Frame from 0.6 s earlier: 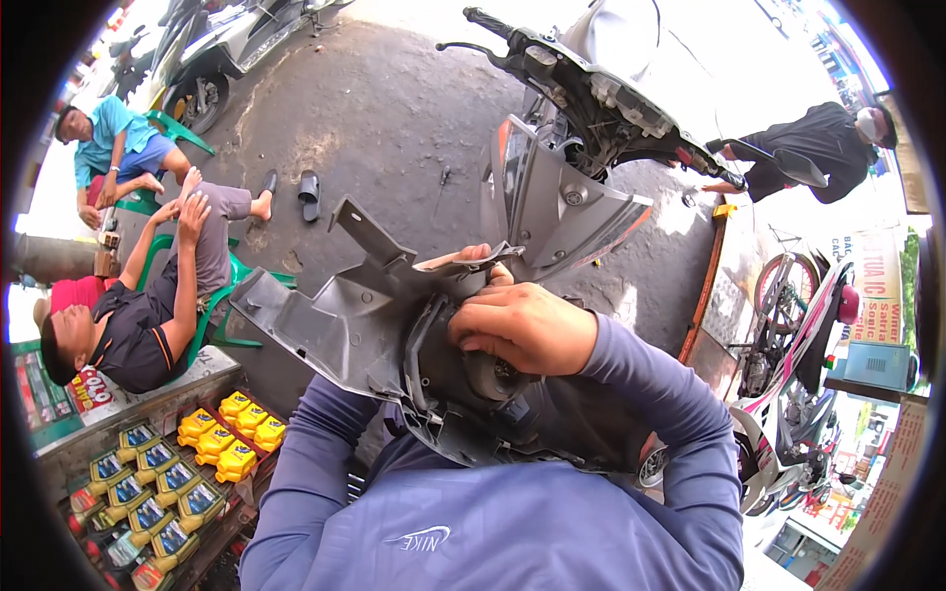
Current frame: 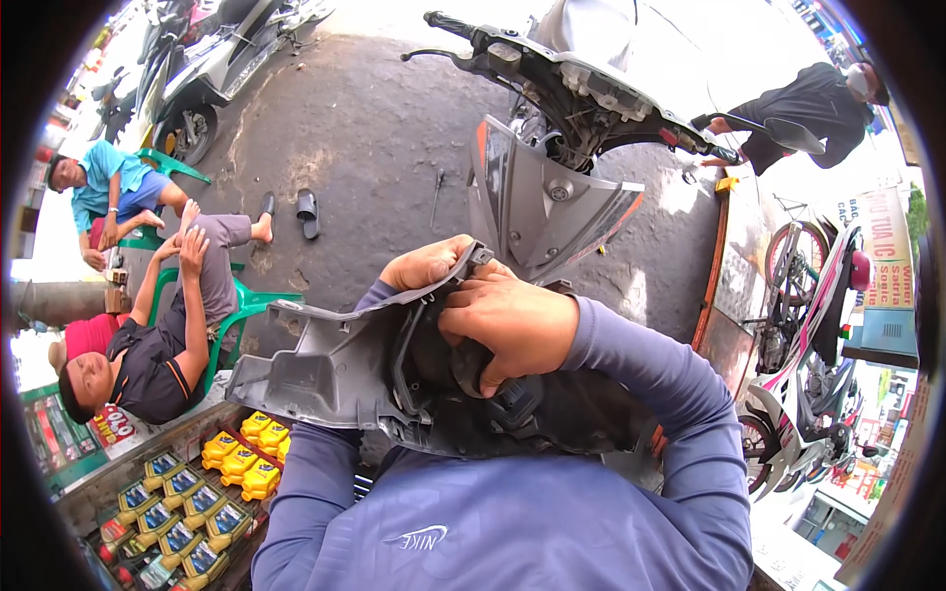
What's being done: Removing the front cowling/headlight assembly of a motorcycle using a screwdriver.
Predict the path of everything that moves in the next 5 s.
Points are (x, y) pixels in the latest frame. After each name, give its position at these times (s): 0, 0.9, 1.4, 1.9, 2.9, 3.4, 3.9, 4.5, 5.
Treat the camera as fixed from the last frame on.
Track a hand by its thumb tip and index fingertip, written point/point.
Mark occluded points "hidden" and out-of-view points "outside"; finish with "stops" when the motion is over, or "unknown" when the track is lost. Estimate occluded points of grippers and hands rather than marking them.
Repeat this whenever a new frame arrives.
grey plastic headlight cowling: (436, 377) (428, 355) (427, 365) (419, 378) (412, 374) (413, 382) (433, 374) (573, 449) (579, 486)
round black rubber dust boot: (473, 365) (467, 354) (471, 356) (468, 357) (462, 359) (479, 372) (672, 296) (562, 322) (562, 322)
headlight bulb with metal base: hidden hidden hidden hidden hidden hidden (437, 359) (571, 442) (597, 471)
left hand: (472, 277)/(502, 273) (411, 279)/(442, 286) (420, 289)/(445, 285) (444, 298)/(507, 282) (382, 305)/(413, 305) (393, 316)/(420, 313) (371, 303)/(412, 312) (525, 422)/(544, 425) (571, 429)/(581, 428)
right hand: (492, 388)/(461, 342) (475, 362)/(491, 329) (477, 370)/(488, 320) (500, 382)/(457, 348) (467, 381)/(483, 343) (485, 376)/(488, 353) (680, 310)/(683, 294) (597, 335)/(600, 343) (616, 481)/(620, 453)

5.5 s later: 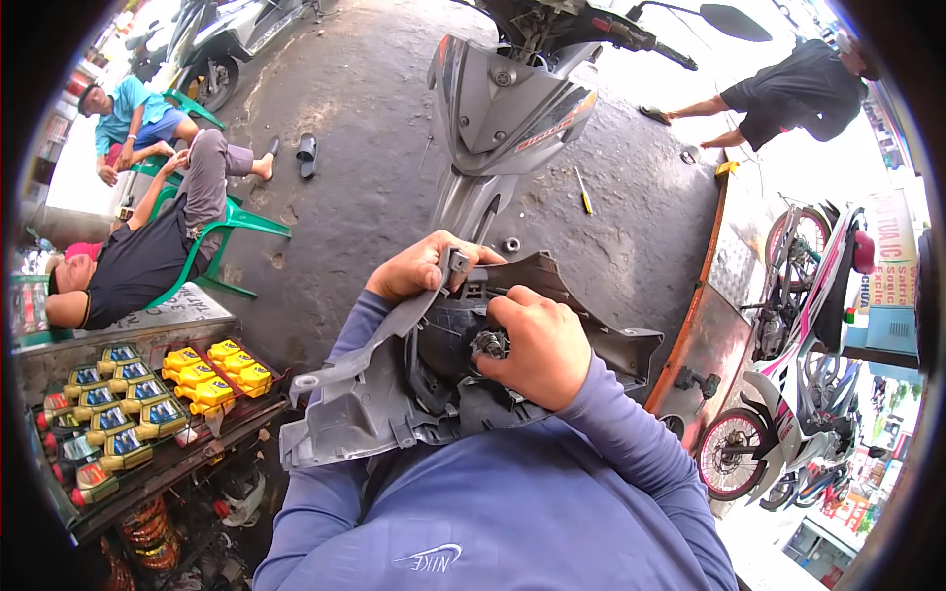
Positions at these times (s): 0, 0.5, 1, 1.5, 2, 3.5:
grey plastic headlight cowling: (455, 362) (441, 359) (428, 348) (526, 366) (597, 394) (544, 327)
headlight bulb with metal base: (489, 346) (468, 341) (456, 335) (683, 351) (653, 409) hidden
left hand: (431, 287)/(463, 282) (419, 275)/(445, 288) (413, 245)/(434, 264) (501, 274)/(521, 305) (588, 332)/(620, 345) (478, 304)/(493, 306)
right hand: (488, 356)/(499, 324) (531, 356)/(539, 345) (477, 348)/(473, 331) (680, 368)/(694, 353) (652, 411)/(653, 413) (616, 341)/(601, 334)

